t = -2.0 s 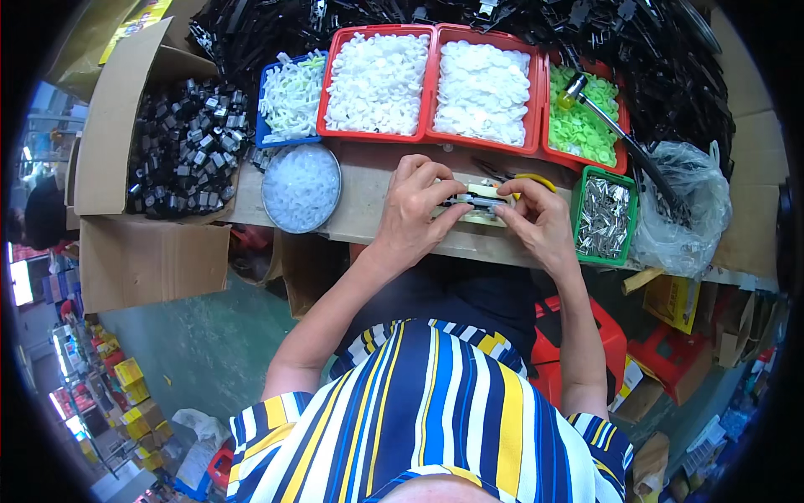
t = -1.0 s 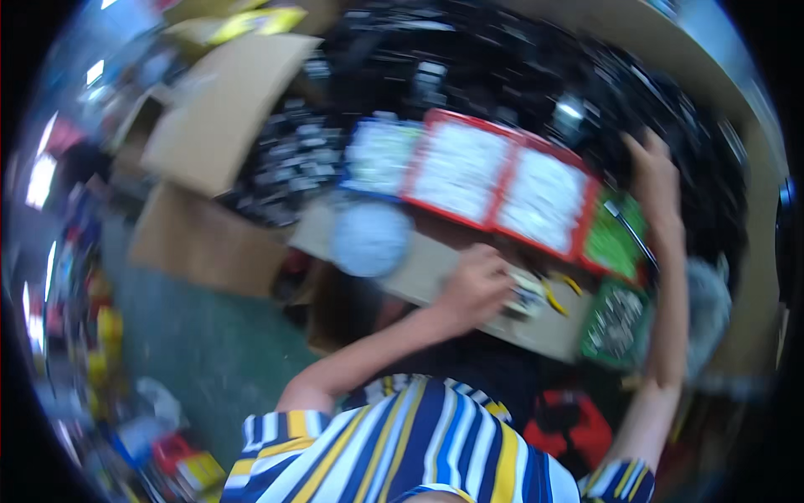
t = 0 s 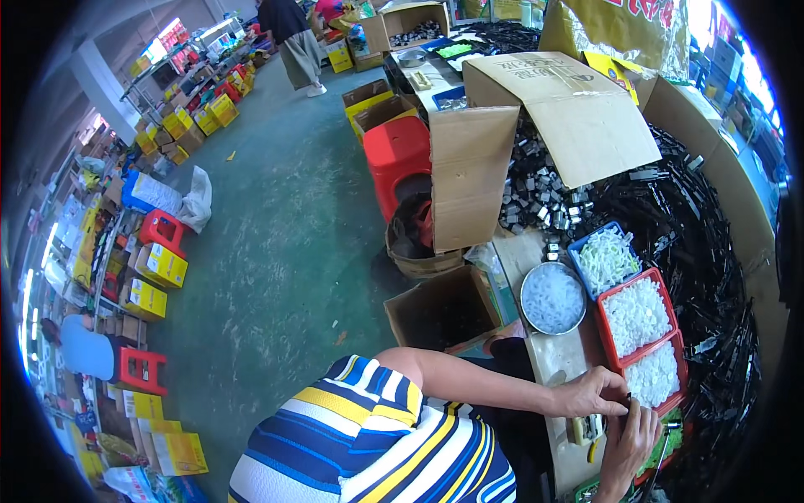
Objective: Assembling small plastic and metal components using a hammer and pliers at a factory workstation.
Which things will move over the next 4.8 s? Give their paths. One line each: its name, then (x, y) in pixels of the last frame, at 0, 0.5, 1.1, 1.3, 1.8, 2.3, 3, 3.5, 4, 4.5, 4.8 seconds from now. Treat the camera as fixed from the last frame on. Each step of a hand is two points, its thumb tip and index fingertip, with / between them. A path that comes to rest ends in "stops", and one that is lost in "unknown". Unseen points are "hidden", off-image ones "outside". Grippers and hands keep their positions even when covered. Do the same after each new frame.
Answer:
long black plastic cover: (631, 405) (616, 414) (601, 407) (601, 406) (608, 407) (605, 407) (600, 405) (604, 404) (605, 408) (605, 416) (601, 413)
left hand: (624, 412)/(623, 404) (606, 396)/(607, 397) (590, 368)/(595, 359) (592, 372)/(596, 365) (586, 384)/(591, 379) (582, 388)/(588, 383) (579, 375)/(586, 370) (581, 393)/(591, 387) (580, 394)/(589, 388) (573, 413)/(588, 409) (569, 412)/(588, 408)
right hand: (619, 416)/(638, 401) (604, 433)/(623, 417) (585, 428)/(601, 418) (583, 426)/(598, 415) (583, 425)/(599, 412) (582, 426)/(597, 413) (581, 426)/(597, 414) (578, 425)/(595, 414) (577, 422)/(595, 414) (585, 426)/(604, 415) (659, 456)/(666, 454)

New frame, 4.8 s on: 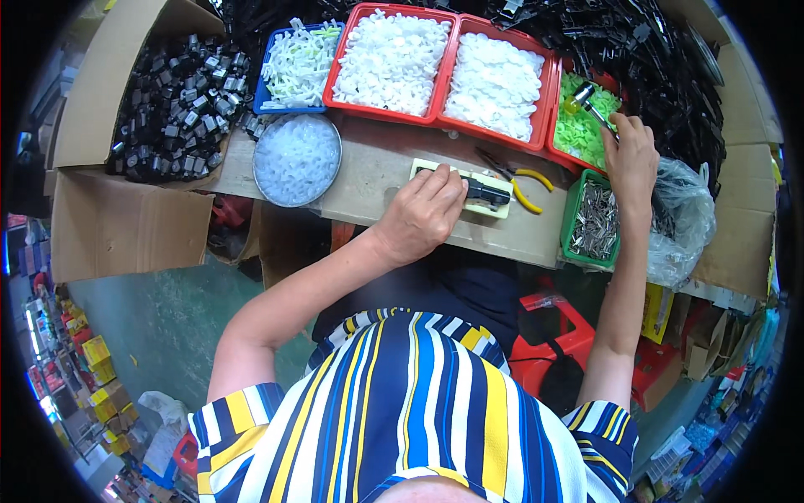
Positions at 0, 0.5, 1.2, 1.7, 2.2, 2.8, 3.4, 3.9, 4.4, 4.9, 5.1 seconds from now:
small hammer with black handle: (613, 131) (561, 192) (543, 213) (572, 193) (472, 195) (501, 221) (512, 207) (546, 220) (610, 120) (614, 144) (614, 144)
black plastic housing with inner parts: hidden hidden hidden hidden hidden hidden hidden hidden hidden (458, 172) (447, 188)
long black plastic cover: (475, 190) (475, 190) (475, 190) (475, 190) (475, 190) (475, 190) (475, 190) (475, 190) (483, 192) (464, 173) (451, 192)
left hand: (448, 205)/(461, 182) (448, 202)/(460, 182) (450, 203)/(462, 182) (462, 229)/(474, 204) (462, 233)/(470, 207) (435, 214)/(442, 196) (444, 208)/(451, 191) (458, 201)/(466, 185) (462, 198)/(472, 174) (465, 195)/(455, 161) (457, 204)/(451, 176)
right hand: (605, 131)/(612, 122) (560, 199)/(565, 184) (535, 225)/(539, 198) (546, 197)/(554, 172) (505, 206)/(505, 197) (516, 226)/(519, 216) (529, 214)/(533, 209) (552, 232)/(553, 227) (601, 118)/(610, 120) (537, 199)/(542, 185) (526, 205)/(526, 187)

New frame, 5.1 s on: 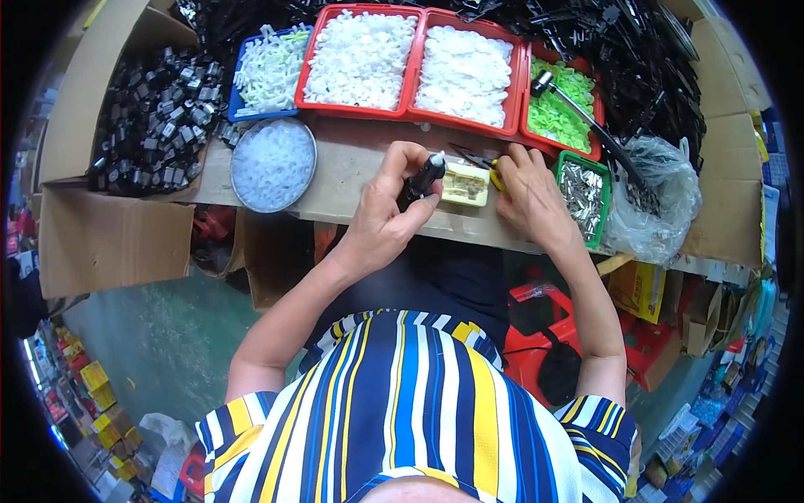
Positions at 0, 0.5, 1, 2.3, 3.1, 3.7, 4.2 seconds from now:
yellow-handled pliers: (490, 169) (488, 193) (473, 215) (490, 164) stops
black plastic housing with inner parts: (422, 180) (420, 192) (416, 206) hidden hidden hidden hidden
long black plastic cover: (422, 180) (411, 202) (368, 209) hidden hidden hidden hidden
small dark glossy cap: hidden hidden hidden hidden hidden (188, 107) (209, 108)
left hand: (434, 196)/(426, 167) (440, 195)/(438, 187) (432, 211)/(435, 214) (417, 235)/(416, 216) (198, 130)/(204, 110) (196, 108)/(192, 104) (194, 110)/(214, 99)
right hand: (506, 193)/(505, 175) (514, 214)/(501, 197) (495, 233)/(488, 223) (443, 40)/(441, 34) outside outside outside

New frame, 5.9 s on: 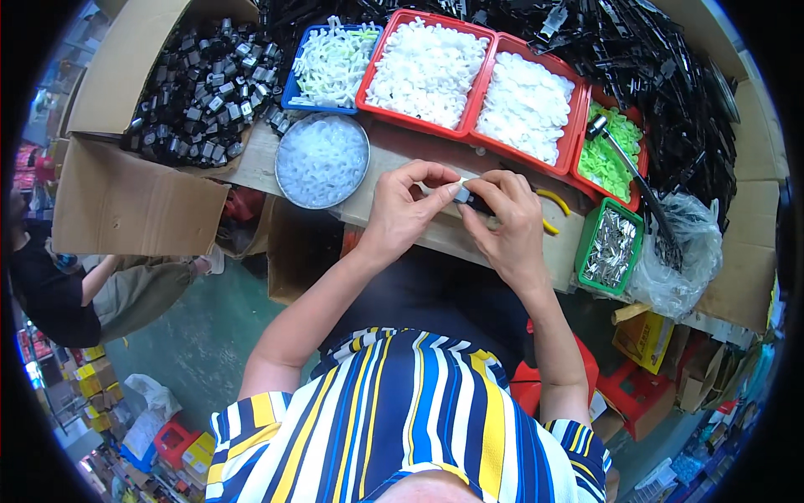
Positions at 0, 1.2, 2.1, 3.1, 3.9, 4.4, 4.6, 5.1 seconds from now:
small white plastic piece: hidden hidden hidden (488, 191) (493, 209) (481, 203) (473, 203) (469, 197)
small metal clip: hidden hidden (625, 234) (496, 193) (498, 211) (485, 204) (476, 204) hidden
left hand: (455, 188)/(455, 179) (450, 185)/(446, 180) (460, 67)/(456, 60) (485, 195)/(481, 189) (489, 221)/(485, 206) (475, 219)/(476, 188) (458, 220)/(467, 194) (458, 223)/(468, 206)
right hand: (468, 210)/(472, 187) (594, 223)/(601, 216) (622, 244)/(626, 237) (505, 199)/(509, 192) (499, 213)/(504, 206) (491, 207)/(495, 199) (486, 203)/(490, 195) (483, 201)/(487, 194)

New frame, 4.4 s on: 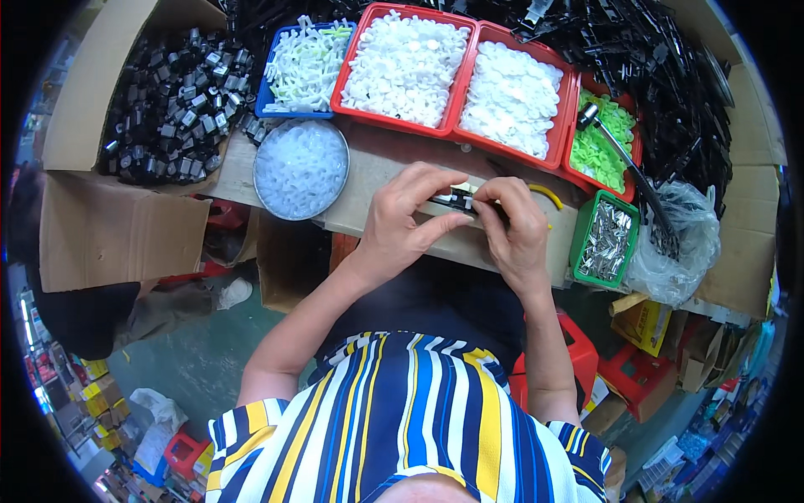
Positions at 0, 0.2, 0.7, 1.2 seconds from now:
left hand: (462, 221)/(462, 188) (446, 221)/(453, 194) (446, 224)/(455, 206) (448, 220)/(457, 204)

